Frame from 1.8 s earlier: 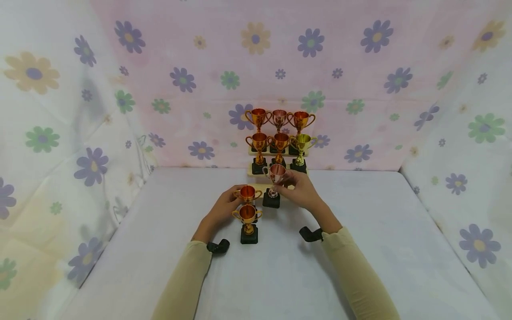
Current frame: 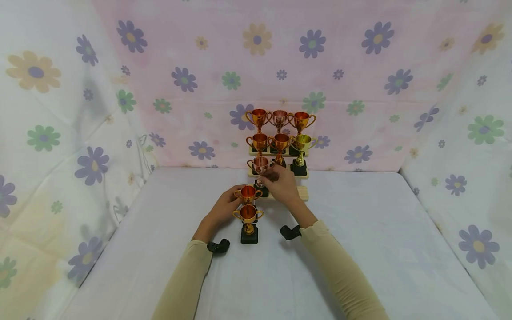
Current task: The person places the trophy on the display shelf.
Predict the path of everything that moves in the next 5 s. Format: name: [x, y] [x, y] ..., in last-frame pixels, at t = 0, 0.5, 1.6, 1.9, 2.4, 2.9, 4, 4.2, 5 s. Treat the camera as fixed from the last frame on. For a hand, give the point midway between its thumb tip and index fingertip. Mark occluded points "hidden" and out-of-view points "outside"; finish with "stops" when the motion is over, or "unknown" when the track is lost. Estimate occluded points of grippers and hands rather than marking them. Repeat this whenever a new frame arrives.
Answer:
gold trophy with black base: [250, 225] [250, 225] [250, 225] [250, 225] [250, 225] [248, 225] [250, 225] [252, 224] [264, 213]
right hand: [255, 176] [255, 176] [264, 188] [261, 197] [248, 218] [244, 223] [244, 223] [245, 222] [256, 211]

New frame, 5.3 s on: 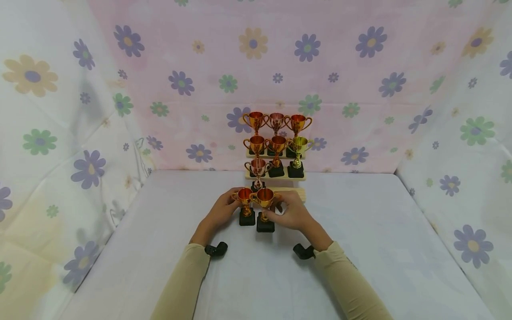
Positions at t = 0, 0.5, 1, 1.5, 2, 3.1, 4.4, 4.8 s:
gold trophy with black base: [265, 211] [271, 200] [275, 191] [279, 186] [280, 184] [279, 182] stops
right hand: [258, 209] [264, 197] [269, 190] [273, 185] stops

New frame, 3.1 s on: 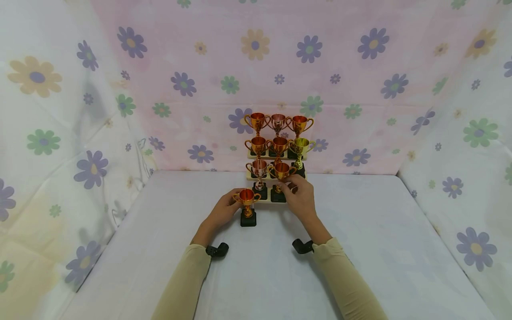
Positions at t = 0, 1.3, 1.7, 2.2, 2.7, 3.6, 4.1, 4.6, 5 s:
copper-gold trophy with black base: [248, 208] [248, 208] [248, 208] [248, 208] [248, 208] [247, 208] [249, 208] [256, 204] [261, 200]
right hand: [274, 183] [273, 182] [273, 182] [277, 184] [263, 192] [242, 198] [243, 201] [251, 197] [256, 193]

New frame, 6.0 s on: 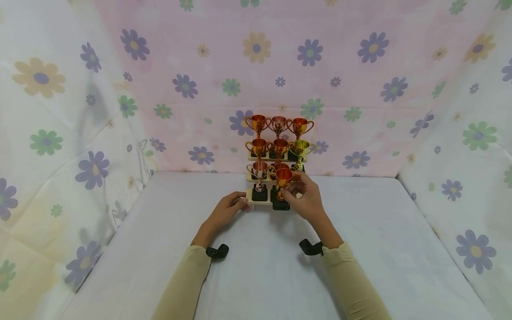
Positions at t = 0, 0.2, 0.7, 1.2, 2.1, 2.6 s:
copper-gold trophy with black base: [282, 190] [287, 187] [297, 183] stops
right hand: [279, 184] [284, 182] [294, 177] [299, 175] [298, 179] [298, 182]

